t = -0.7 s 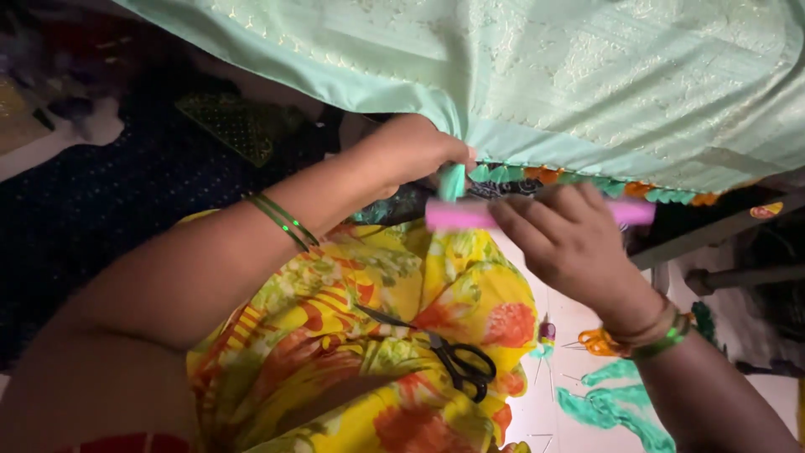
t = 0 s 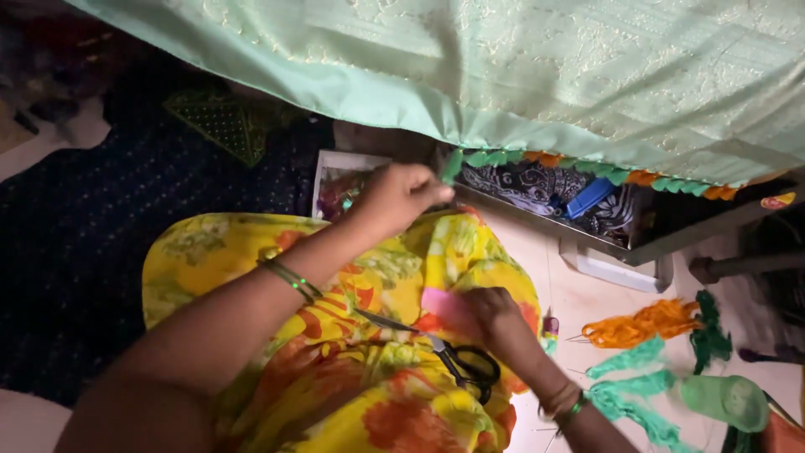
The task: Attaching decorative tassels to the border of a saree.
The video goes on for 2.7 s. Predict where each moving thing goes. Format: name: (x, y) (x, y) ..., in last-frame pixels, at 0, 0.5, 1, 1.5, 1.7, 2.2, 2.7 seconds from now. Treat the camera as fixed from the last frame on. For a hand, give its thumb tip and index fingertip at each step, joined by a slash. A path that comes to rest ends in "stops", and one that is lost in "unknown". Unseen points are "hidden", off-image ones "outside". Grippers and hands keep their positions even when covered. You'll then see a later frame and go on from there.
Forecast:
black-handled scissors: (440, 346) (453, 354) (514, 320) (553, 238) (545, 214) (502, 180) (502, 178)
left hand: (453, 192)/(447, 185) (483, 181)/(461, 167) (460, 150)/(465, 157) (446, 157)/(453, 161) (451, 166)/(460, 172) stops
right hand: (477, 323)/(467, 300) (485, 399)/(487, 369) (537, 365)/(530, 349) (577, 308)/(599, 261) (570, 290)/(594, 244) (536, 246)/(562, 212) (535, 248)/(566, 223)

